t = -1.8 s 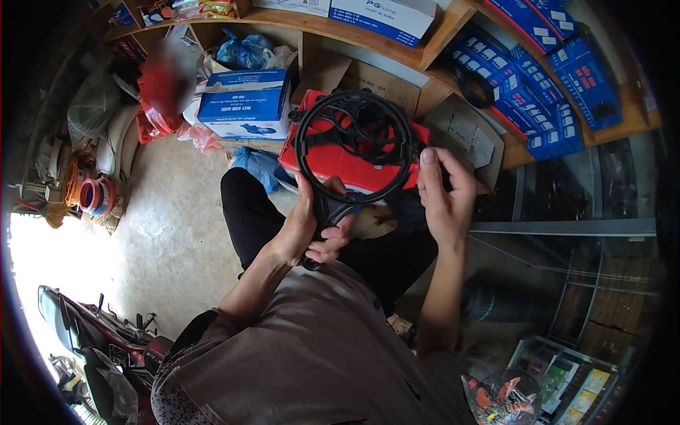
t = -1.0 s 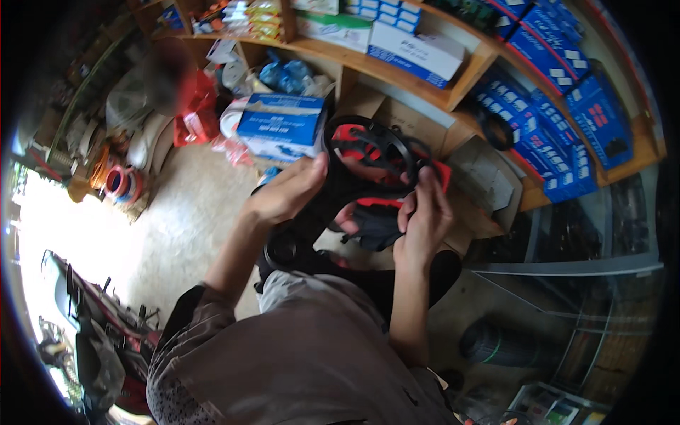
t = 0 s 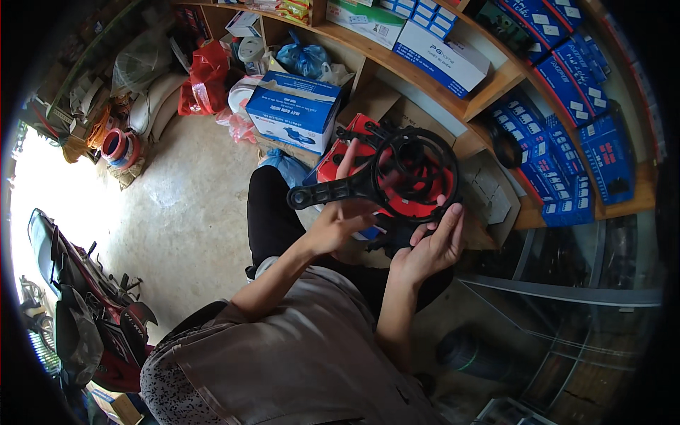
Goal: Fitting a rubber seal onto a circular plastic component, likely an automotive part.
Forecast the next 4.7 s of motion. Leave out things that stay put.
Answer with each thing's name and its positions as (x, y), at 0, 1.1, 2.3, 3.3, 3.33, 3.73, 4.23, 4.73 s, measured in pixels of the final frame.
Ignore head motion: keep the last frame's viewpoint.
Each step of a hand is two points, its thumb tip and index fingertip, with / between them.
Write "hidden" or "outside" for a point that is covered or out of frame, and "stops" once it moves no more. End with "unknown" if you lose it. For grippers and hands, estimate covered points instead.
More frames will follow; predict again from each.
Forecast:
black plastic ring wrench: (372, 184) (365, 134) (384, 150) (413, 137) (411, 135) (390, 135) (401, 153) (403, 162)
black cloth: (398, 236) (394, 192) (360, 244) (385, 259) (383, 257) (390, 245) (412, 219) (410, 202)
left hand: (367, 190)/(374, 147) (360, 89)/(403, 149) (392, 91)/(403, 155) (403, 80)/(454, 116) (400, 78)/(457, 115) (339, 129)/(402, 123) (368, 143)/(411, 149) (393, 150)/(411, 176)
right hand: (457, 203)/(449, 194) (376, 174)/(381, 153) (372, 203)/(370, 192) (408, 221)/(414, 213) (410, 220)/(417, 212) (385, 216)/(391, 208) (401, 197)/(401, 183) (400, 176)/(399, 162)

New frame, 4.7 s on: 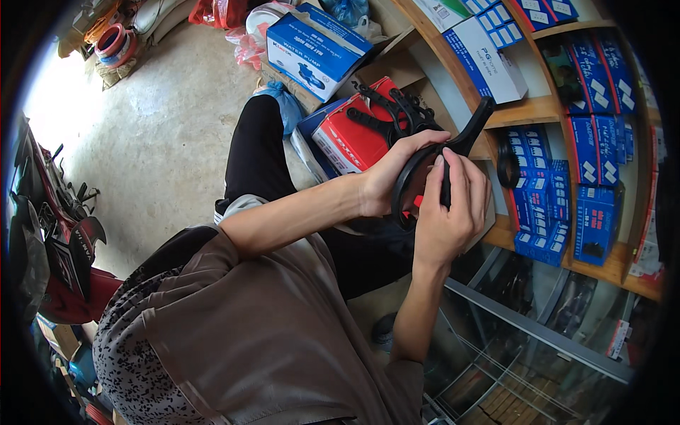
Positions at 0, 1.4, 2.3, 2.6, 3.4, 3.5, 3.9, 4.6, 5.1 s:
black plastic ring wrench: (446, 149) (449, 117) (455, 135) (454, 103) (477, 117) (478, 124) (476, 114) (465, 106) (462, 113)
black cloth: (444, 191) (384, 214) (398, 221) (389, 222) (411, 210) (409, 218) (459, 224) hidden hidden
left hand: (440, 133)/(449, 166) (430, 98)/(449, 121) (432, 111)/(452, 135) (426, 98)/(458, 113) (459, 96)/(472, 124) (459, 102)/(480, 127) (453, 92)/(486, 120) (428, 86)/(468, 114) (421, 89)/(472, 115)
right hand: (442, 162)/(450, 149) (406, 182)/(415, 171) (423, 179)/(435, 169) (421, 175)/(428, 169) (425, 180)/(434, 168) (423, 184)/(431, 173) (441, 194)/(451, 186) (412, 189)/(419, 182) (405, 218)/(414, 209)

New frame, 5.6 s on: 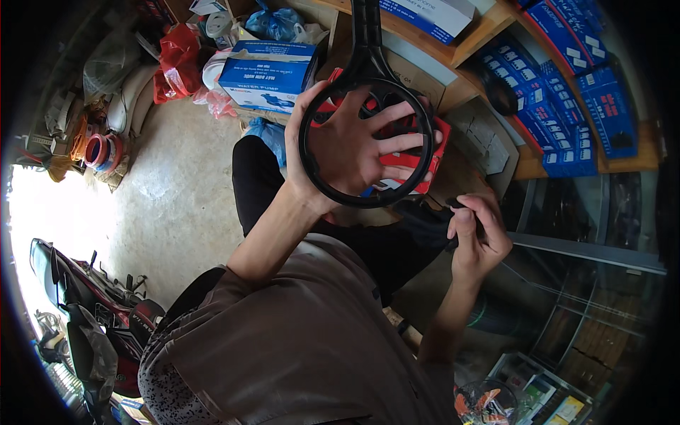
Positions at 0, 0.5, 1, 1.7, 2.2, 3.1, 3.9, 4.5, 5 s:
black plastic ring wrench: (367, 76) (366, 70) (361, 70) (374, 69) (371, 61) (350, 53) (349, 50) (362, 58) (366, 65)
black cloth: (425, 221) (413, 210) (403, 201) (384, 204) (399, 204) (414, 194) (416, 193) (404, 190) (434, 188)
left hand: (310, 81)/(382, 76) (312, 80)/(378, 69) (322, 113)/(373, 81) (335, 122)/(386, 82) (318, 90)/(377, 61) (292, 72)/(366, 40) (289, 91)/(353, 45) (312, 112)/(369, 57) (326, 122)/(377, 66)
right hand: (454, 207)/(456, 198) (407, 192)/(418, 179) (398, 182)/(407, 172) (403, 173)/(408, 161) (406, 173)/(411, 162) (437, 165)/(447, 149) (421, 169)/(433, 150) (423, 162)/(432, 147) (428, 161)/(441, 149)

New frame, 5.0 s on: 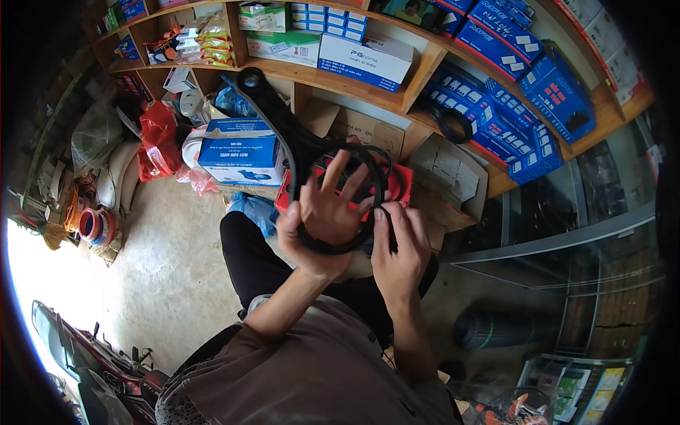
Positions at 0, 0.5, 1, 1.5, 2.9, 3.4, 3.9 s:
black plastic ring wrench: (308, 151) (301, 142) (296, 134) (322, 127) (265, 115) (309, 94) (323, 128)
black cloth: (389, 236) (372, 252) (365, 247) (369, 236) (532, 311) (484, 262) (376, 245)
left hand: (285, 205)/(318, 148) (273, 199)/(309, 138) (262, 183)/(300, 133) (286, 174)/(323, 127) (230, 178)/(269, 106) (253, 132)/(314, 80) (276, 158)/(330, 123)
right hand: (380, 215)/(387, 202) (390, 215)/(396, 205) (380, 212)/(386, 199) (375, 213)/(379, 199) (580, 320)/(583, 310) (505, 204)/(514, 187) (396, 211)/(398, 202)

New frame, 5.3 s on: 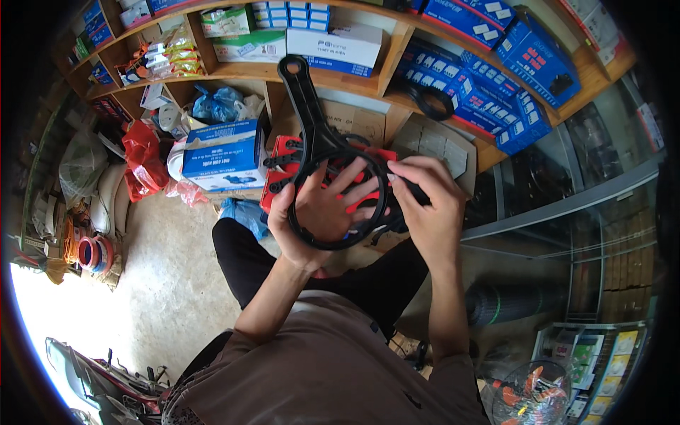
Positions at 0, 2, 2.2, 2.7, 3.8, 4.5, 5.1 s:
black plastic ring wrench: (323, 149) (325, 146) (325, 144) (325, 156) (313, 160) (321, 153) (344, 156)
black cloth: (399, 210) (395, 227) (400, 222) (374, 224) (404, 192) (397, 219) (406, 223)
left hand: (277, 184)/(331, 153) (280, 178)/(334, 145) (280, 180)/(333, 147) (292, 203)/(340, 164) (273, 195)/(334, 167) (272, 175)/(331, 150) (301, 208)/(349, 164)
right hand: (397, 179)/(397, 163) (394, 181)/(396, 170) (397, 180)/(403, 171) (384, 177)/(387, 168) (419, 150)/(421, 141) (396, 197)/(394, 171) (393, 190)/(399, 185)

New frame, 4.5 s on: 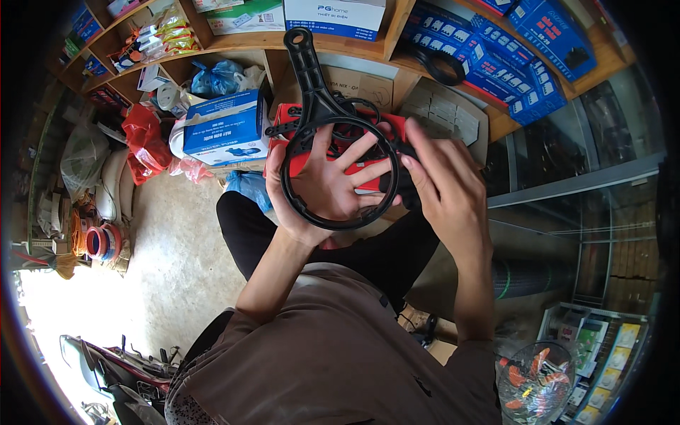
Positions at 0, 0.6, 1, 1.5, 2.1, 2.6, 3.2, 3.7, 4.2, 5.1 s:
black plastic ring wrench: (321, 115) (346, 116) (358, 139) (356, 130) (342, 139) (311, 118) (316, 122) (333, 126) (325, 113) (333, 157)
black cloth: (408, 186) (418, 190) (407, 176) (394, 184) (389, 186) (399, 217) (404, 197) (399, 197) (385, 206) (384, 187)
left hand: (268, 141)/(333, 111) (300, 175)/(353, 125) (354, 212)/(371, 141) (352, 214)/(359, 136) (332, 207)/(354, 141) (257, 161)/(319, 121) (269, 150)/(331, 124) (287, 156)/(344, 132) (293, 136)/(343, 117) (304, 151)/(369, 154)
right hand: (407, 162)/(404, 132) (403, 153)/(410, 148) (399, 143)/(393, 142) (387, 149)/(394, 135) (375, 160)/(386, 148) (438, 158)/(427, 147) (404, 161)/(409, 150) (396, 162)/(399, 154) (394, 175)/(396, 166) (424, 149)/(429, 117)

